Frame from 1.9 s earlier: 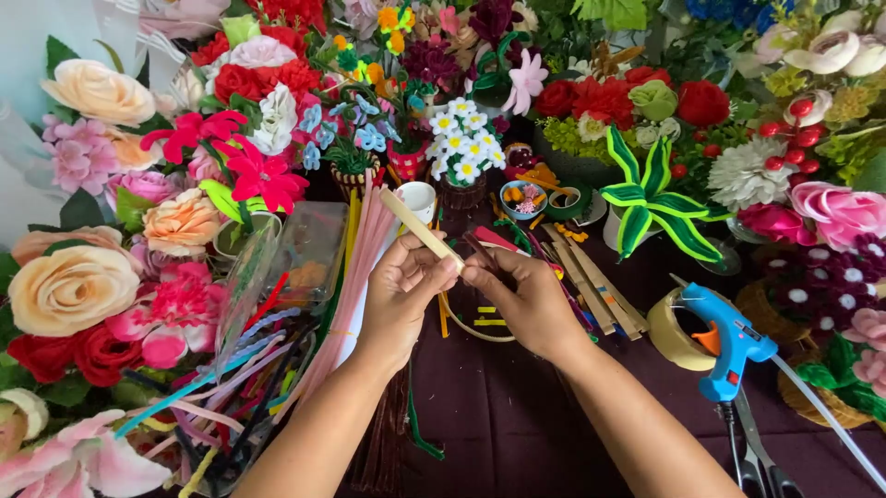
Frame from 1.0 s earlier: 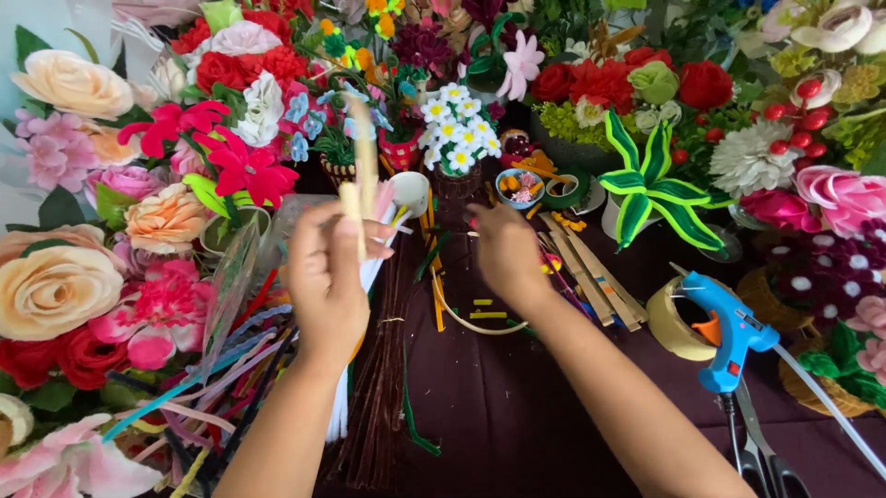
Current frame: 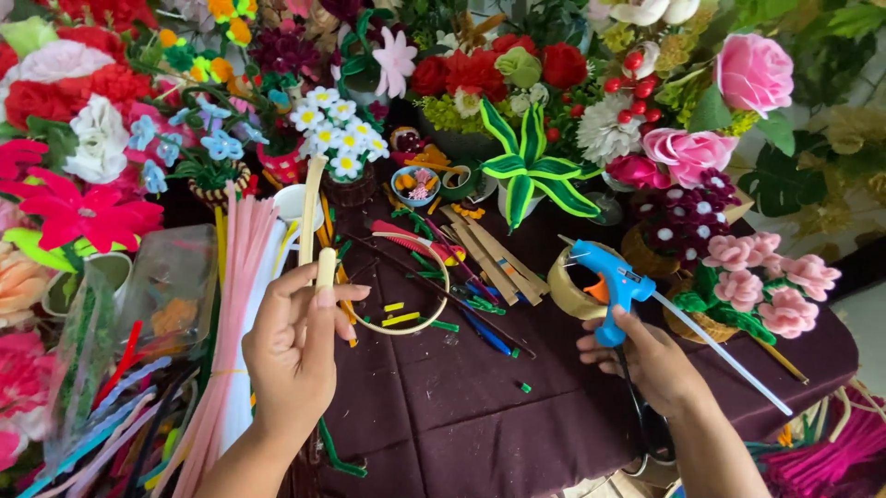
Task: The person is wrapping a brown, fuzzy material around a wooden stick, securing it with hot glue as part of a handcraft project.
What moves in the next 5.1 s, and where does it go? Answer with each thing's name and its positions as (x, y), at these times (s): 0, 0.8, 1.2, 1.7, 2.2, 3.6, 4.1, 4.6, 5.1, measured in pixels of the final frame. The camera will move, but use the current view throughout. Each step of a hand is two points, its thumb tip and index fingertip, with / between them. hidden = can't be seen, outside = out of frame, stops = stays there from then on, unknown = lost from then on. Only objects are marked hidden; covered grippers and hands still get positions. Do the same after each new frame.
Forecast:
curved wooden strip: (307, 221) (285, 244) (281, 268) (265, 267) (271, 264) (265, 268) stops
blue hot glue gun: (616, 281) (541, 263) (445, 282) (430, 294) (454, 267) (432, 291) stops
left hand: (324, 298)/(329, 277) (341, 295)/(352, 275) (357, 298)/(364, 280) (349, 292)/(353, 279) (349, 291)/(350, 277) (357, 297)/(360, 283) stops
right hand: (619, 308)/(585, 326) (533, 304)/(515, 273) (471, 309)/(454, 282) (452, 318)/(438, 293) (472, 296)/(462, 279) (455, 323)/(446, 312) (452, 323)/(447, 311) (452, 319)/(449, 315) (453, 322)/(455, 326)

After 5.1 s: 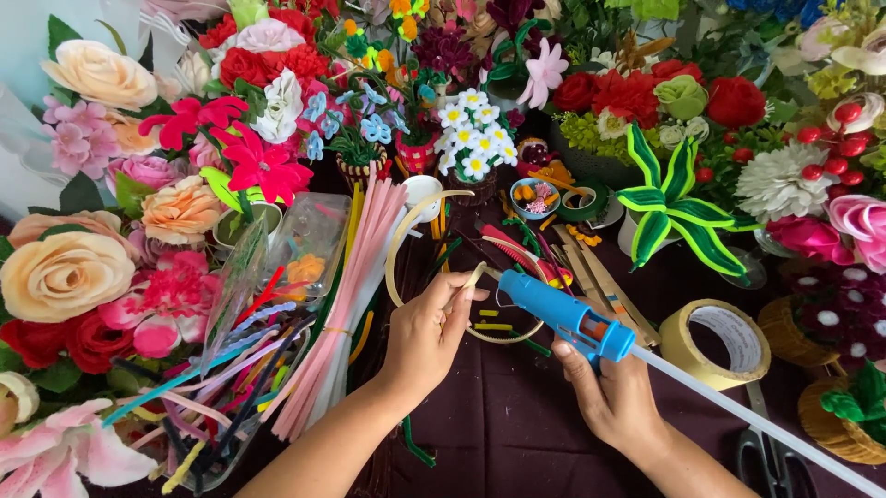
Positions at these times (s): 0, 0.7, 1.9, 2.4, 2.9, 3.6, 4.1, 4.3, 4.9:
curved wooden strip: (393, 249) (393, 249) (394, 241) (400, 235) (404, 231) (401, 231) (376, 214) (361, 195) (383, 220)
brown pipe cleaner: (478, 246) (478, 246) (478, 246) (478, 246) (478, 246) (478, 246) (476, 244) (495, 243) (467, 244)
blue hot glue gun: (565, 315) (569, 313) (631, 307) (752, 354) (745, 343) (736, 351) stops
left hand: (469, 296)/(472, 283) (466, 294)/(471, 281) (464, 290)/(467, 276) (456, 291)/(459, 274) (455, 292)/(458, 277) (448, 287)/(454, 271) (417, 266)/(431, 251) (391, 256)/(401, 239) (422, 269)/(436, 253)
right hand: (560, 348)/(559, 352) (563, 344)/(560, 352) (625, 343)/(598, 363) (762, 368)/(724, 369) (749, 349)/(759, 404) (620, 346)/(618, 334) (500, 261)/(496, 252) (535, 244)/(528, 232) (488, 249)/(481, 239)

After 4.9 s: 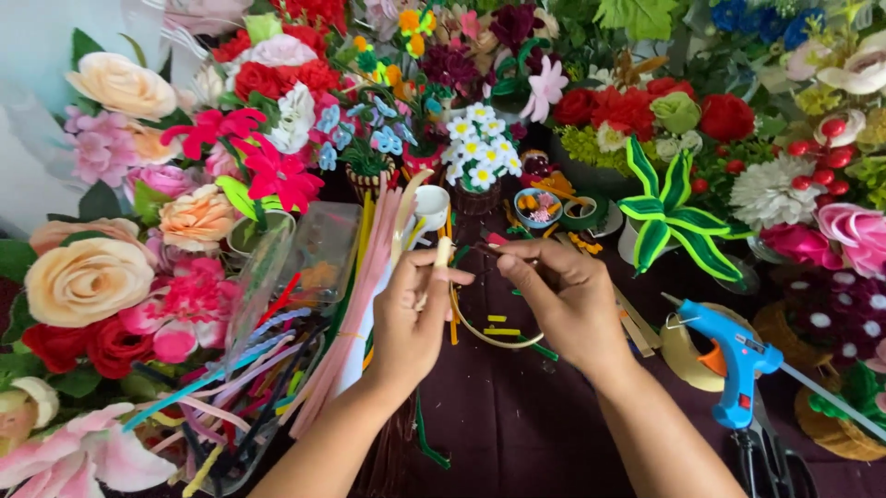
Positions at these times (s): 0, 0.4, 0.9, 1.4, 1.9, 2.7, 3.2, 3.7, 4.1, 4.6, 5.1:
curved wooden strip: (401, 228) (412, 249) (410, 250) (399, 247) (398, 249) (458, 255) (473, 268) (440, 277) (424, 268) (422, 279) (406, 262)
brown pipe cleaner: (490, 250) (468, 264) (469, 270) (470, 274) (457, 281) (450, 285) (466, 289) (503, 323) (492, 319) (485, 317) (485, 313)
left hand: (439, 275)/(451, 260) (450, 279)/(471, 277) (454, 281)/(473, 286) (454, 281)/(472, 292) (446, 280)/(463, 299) (444, 275)/(458, 308) (463, 287)/(457, 328) (484, 323)/(469, 352) (478, 317)/(456, 350) (478, 319)/(487, 331) (471, 320)/(494, 316)
right hand: (502, 256)/(495, 247) (488, 263)/(482, 264) (481, 269)/(478, 271) (479, 269)/(476, 273) (471, 277)/(466, 282) (461, 283)/(454, 289) (460, 284)/(453, 290) (490, 298)/(488, 333) (492, 304)/(483, 330) (497, 310)/(484, 310) (500, 306)/(489, 310)

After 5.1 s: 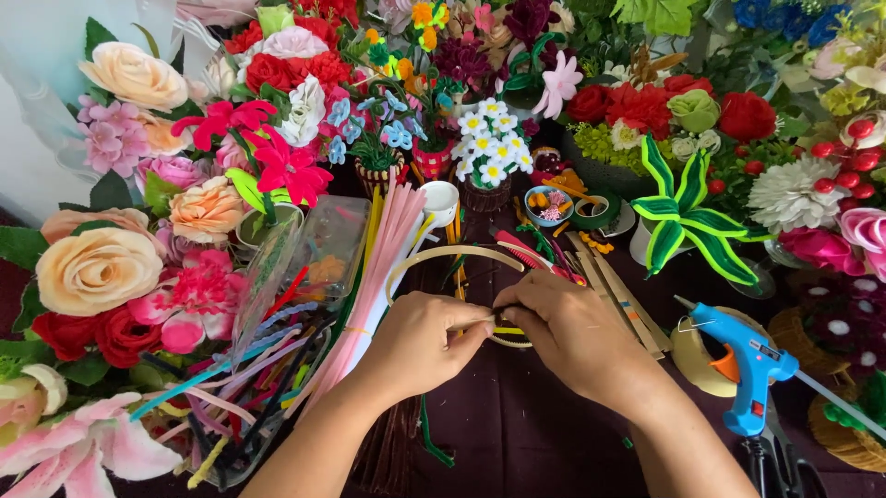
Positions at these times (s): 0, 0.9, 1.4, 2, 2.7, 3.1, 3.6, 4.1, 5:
curved wooden strip: (415, 259) (393, 250) (465, 249) (452, 250) (460, 254) (450, 246) (442, 245) (439, 249) (420, 261)
brown pipe cleaner: (498, 315) (459, 269) (460, 269) (456, 278) (451, 278) (486, 299) (488, 303) (469, 288) (492, 316)
left hand: (480, 319)/(503, 316) (453, 279)/(459, 294) (452, 279)/(467, 265) (448, 271)/(458, 263) (443, 264)/(455, 270) (437, 263)/(450, 264) (438, 265)/(453, 274) (453, 271)/(461, 288) (478, 320)/(487, 325)
right hand: (510, 305)/(499, 309) (482, 299)/(470, 273) (476, 289)/(459, 276) (471, 305)/(457, 287) (461, 309)/(454, 283) (526, 254)/(505, 264) (509, 256)/(500, 298) (476, 293)/(467, 293) (490, 286)/(483, 289)

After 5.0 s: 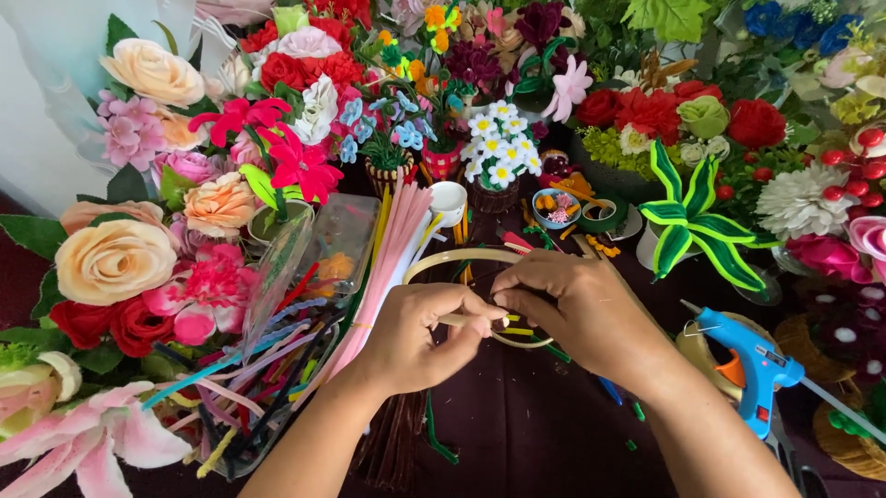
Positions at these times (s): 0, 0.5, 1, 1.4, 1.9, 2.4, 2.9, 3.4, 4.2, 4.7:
curved wooden strip: (432, 260) (429, 252) (427, 236) (470, 252) (490, 265) (444, 277) (431, 279) (432, 249) (448, 263) (436, 283)
brown pipe cleaner: (501, 315) (667, 336) (490, 277) (488, 279) (488, 290) (509, 348) (638, 331) (494, 280) (505, 310) (511, 341)
left hand: (488, 319)/(497, 324) (493, 316)/(493, 281) (472, 280)/(487, 298) (470, 278)/(486, 303) (480, 281)/(480, 319) (489, 347)/(483, 371) (492, 353)/(483, 377) (480, 291)/(482, 299) (489, 296)/(491, 333) (490, 332)/(463, 364)
right hand: (500, 286)/(493, 289) (509, 298)/(504, 293) (499, 286)/(496, 285) (495, 286)/(485, 270) (486, 290)/(476, 286) (515, 321)/(512, 337) (503, 345)/(496, 336) (503, 294)/(499, 287) (507, 302)/(496, 320) (507, 311)/(507, 323)

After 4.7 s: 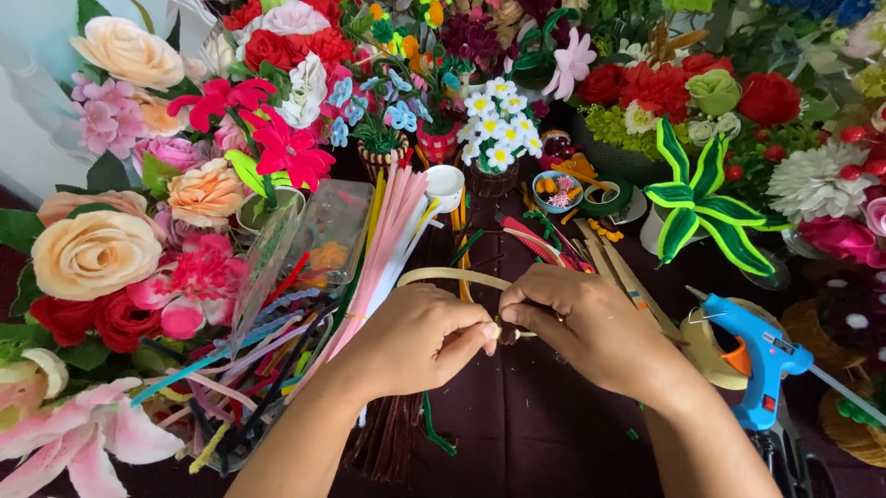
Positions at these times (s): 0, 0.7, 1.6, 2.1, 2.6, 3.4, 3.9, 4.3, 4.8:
curved wooden strip: (429, 274) (446, 238) (436, 252) (424, 265) (405, 228) (458, 253) (435, 278) (418, 250) (457, 236)
brown pipe cleaner: (508, 333) (484, 264) (506, 315) (508, 339) (485, 262) (506, 299) (512, 342) (494, 305) (487, 255)
left hand: (486, 324)/(458, 357) (460, 264)/(476, 279) (482, 311)/(476, 346) (483, 343)/(491, 355) (464, 275)/(466, 272) (482, 297)/(488, 329) (488, 339)/(466, 371) (482, 308)/(484, 317) (465, 266)/(481, 281)
right hand: (504, 302)/(505, 315) (487, 275)/(484, 284) (508, 304)/(494, 308) (501, 330)/(500, 319) (498, 286)/(494, 272) (506, 304)/(493, 316) (503, 320)/(502, 323) (514, 302)/(498, 292) (494, 269)/(491, 276)

